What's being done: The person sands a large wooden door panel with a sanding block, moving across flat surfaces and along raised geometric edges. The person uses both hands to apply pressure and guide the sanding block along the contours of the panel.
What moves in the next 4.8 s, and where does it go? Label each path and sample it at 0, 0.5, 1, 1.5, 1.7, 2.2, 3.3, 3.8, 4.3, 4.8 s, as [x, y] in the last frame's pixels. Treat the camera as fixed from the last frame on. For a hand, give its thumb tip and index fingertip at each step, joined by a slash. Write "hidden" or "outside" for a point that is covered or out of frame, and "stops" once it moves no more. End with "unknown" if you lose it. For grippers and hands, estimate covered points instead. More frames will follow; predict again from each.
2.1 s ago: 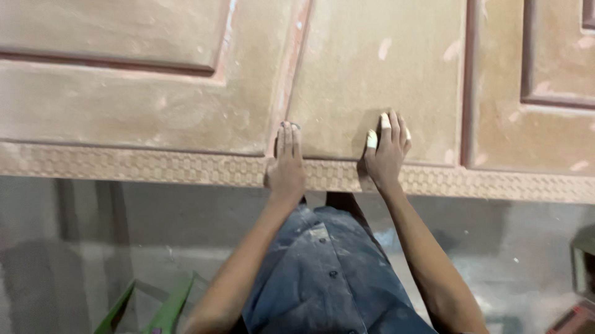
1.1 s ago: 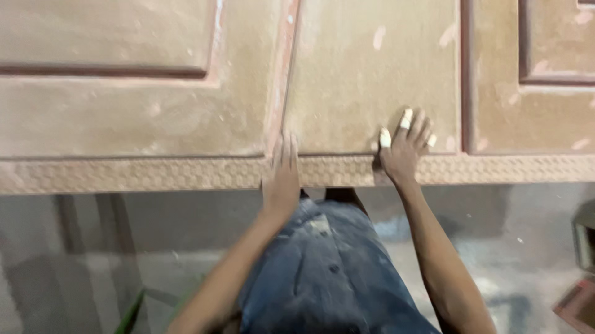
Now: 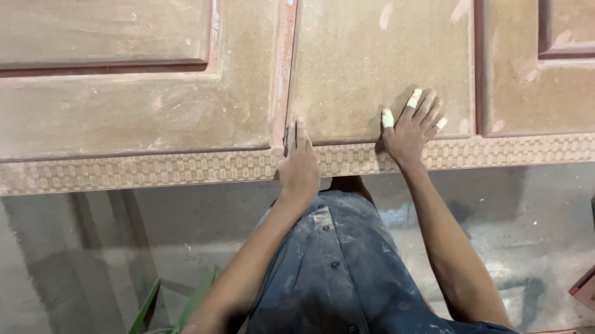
small gray sanding block: hidden hidden hidden [298, 160] [302, 146] [312, 113] [325, 121] [392, 136] [389, 138] [393, 134]
left hand: [307, 163]/[299, 132] [302, 162]/[300, 129] [304, 163]/[304, 129] [288, 180]/[293, 146] [299, 172]/[303, 140] [323, 148]/[313, 116] [334, 156]/[335, 128] [379, 165]/[399, 145] [384, 166]/[399, 144] [385, 162]/[402, 142]
right hand: [385, 113]/[420, 91] [384, 109]/[421, 89] [385, 107]/[421, 88] [384, 112]/[420, 90] [385, 113]/[419, 91] [380, 117]/[414, 96] [398, 121]/[416, 93] [430, 137]/[460, 117] [438, 137]/[469, 115] [437, 138]/[468, 116]

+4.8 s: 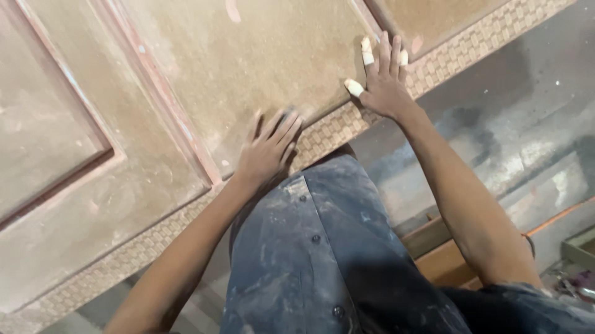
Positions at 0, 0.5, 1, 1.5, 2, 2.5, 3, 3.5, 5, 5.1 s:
small gray sanding block: [285, 118] [307, 101] [286, 119] [287, 112] [283, 119] [282, 126] [299, 105] [293, 126] [509, 79] [432, 103]
left hand: [295, 148]/[299, 119] [313, 133]/[320, 105] [294, 150]/[298, 122] [292, 146]/[294, 119] [296, 145]/[295, 120] [291, 155]/[295, 127] [304, 138]/[307, 111] [283, 125]/[283, 119] [340, 153]/[343, 128] [346, 155]/[350, 125]
right hand: [348, 82]/[367, 39] [345, 84]/[366, 41] [343, 87]/[363, 43] [340, 93]/[357, 49] [337, 95]/[356, 49] [339, 91]/[357, 44] [342, 91]/[360, 45] [346, 91]/[352, 69] [499, 121]/[486, 125] [434, 120]/[432, 129]

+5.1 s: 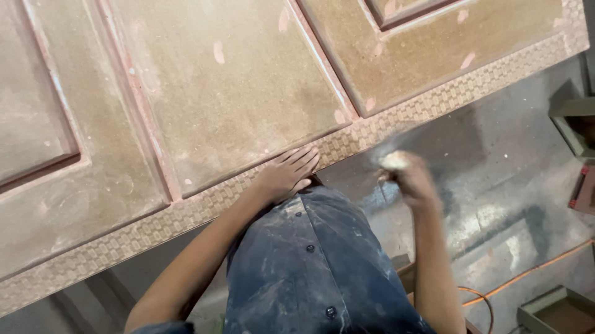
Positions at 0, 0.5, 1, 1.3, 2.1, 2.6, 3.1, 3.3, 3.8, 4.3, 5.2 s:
small gray sanding block: [390, 148] [367, 166] [339, 158] [345, 156] [336, 141] [337, 143] [330, 161] [330, 145] [320, 147] [313, 169] [300, 175]
left hand: [310, 184]/[317, 157] [328, 170]/[318, 153] [341, 165]/[339, 180] [287, 168]/[286, 168] [279, 172]/[277, 166] [277, 183]/[275, 171] [278, 185]/[275, 170] [281, 190]/[278, 168] [274, 198]/[270, 174] [268, 202]/[263, 177] [257, 210]/[252, 179]
right hand: [391, 163]/[389, 171] [368, 182]/[371, 190] [343, 159]/[341, 144] [340, 172]/[340, 150] [331, 161]/[328, 138] [330, 159]/[327, 137] [322, 170]/[321, 148] [324, 167]/[324, 145] [318, 169]/[316, 150] [309, 181]/[304, 155] [298, 187]/[286, 162]

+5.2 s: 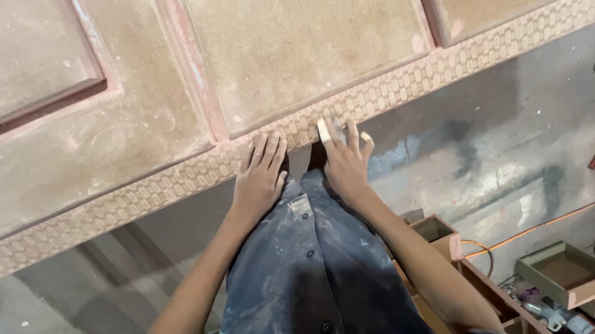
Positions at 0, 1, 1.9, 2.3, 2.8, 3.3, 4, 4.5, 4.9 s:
small gray sanding block: [335, 133] [299, 114] [272, 145] [258, 138] [277, 132] [357, 116] [293, 113] [251, 112] [226, 98]
left hand: [285, 171]/[282, 136] [275, 176]/[268, 141] [250, 185]/[234, 152] [251, 185]/[231, 155] [262, 156]/[256, 137] [264, 121]/[237, 93] [317, 86]/[285, 50] [232, 153]/[200, 132] [230, 152]/[200, 129]
right hand: [330, 146]/[320, 117] [302, 148]/[287, 122] [284, 163]/[260, 149] [282, 150]/[250, 140] [291, 136]/[277, 117] [360, 114]/[350, 92] [412, 73]/[414, 64] [270, 131]/[246, 117] [243, 123]/[219, 110]

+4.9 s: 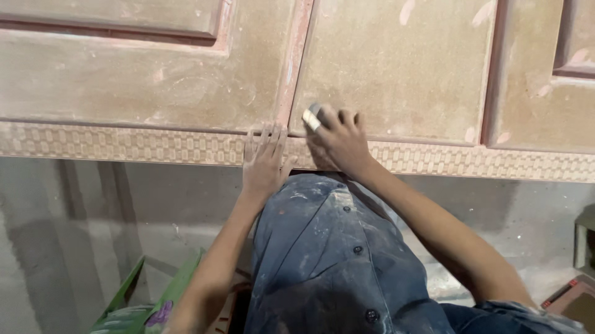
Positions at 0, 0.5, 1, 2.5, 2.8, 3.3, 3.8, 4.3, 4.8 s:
small gray sanding block: [317, 114] [320, 119] [327, 118] [462, 158] [449, 161] [466, 154] [456, 157] [465, 155] [453, 158]
left hand: [295, 159]/[283, 128] [294, 162]/[284, 126] [295, 163]/[283, 126] [412, 158]/[422, 123] [441, 132]/[449, 101] [442, 123]/[450, 92] [445, 120]/[455, 88] [441, 119]/[448, 86] [443, 119]/[454, 86]
right hand: [318, 141]/[307, 120] [319, 148]/[310, 128] [325, 146]/[318, 129] [445, 171]/[456, 154] [436, 176]/[449, 157] [445, 159]/[466, 139] [435, 159]/[464, 140] [436, 161]/[462, 145] [436, 161]/[456, 139]

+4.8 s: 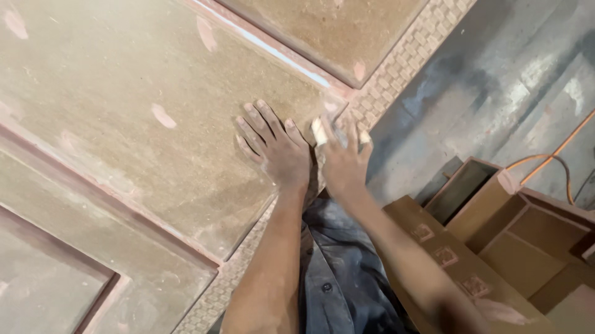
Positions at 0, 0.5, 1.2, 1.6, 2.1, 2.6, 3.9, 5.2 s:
small gray sanding block: [337, 132] [336, 127] [336, 125] [337, 107] [335, 122] hidden [225, 68] [210, 55]
left hand: [289, 121]/[258, 101] [287, 122]/[257, 103] [283, 121]/[252, 102] [282, 118]/[252, 99] [284, 121]/[254, 101] [284, 121]/[258, 99] [191, 117]/[149, 117] [190, 112]/[149, 113]
right hand: [328, 147]/[319, 119] [328, 145]/[325, 112] [326, 142]/[316, 116] [327, 139]/[322, 107] [326, 144]/[322, 114] [299, 103]/[297, 67] [236, 97]/[227, 62] [215, 96]/[221, 50]

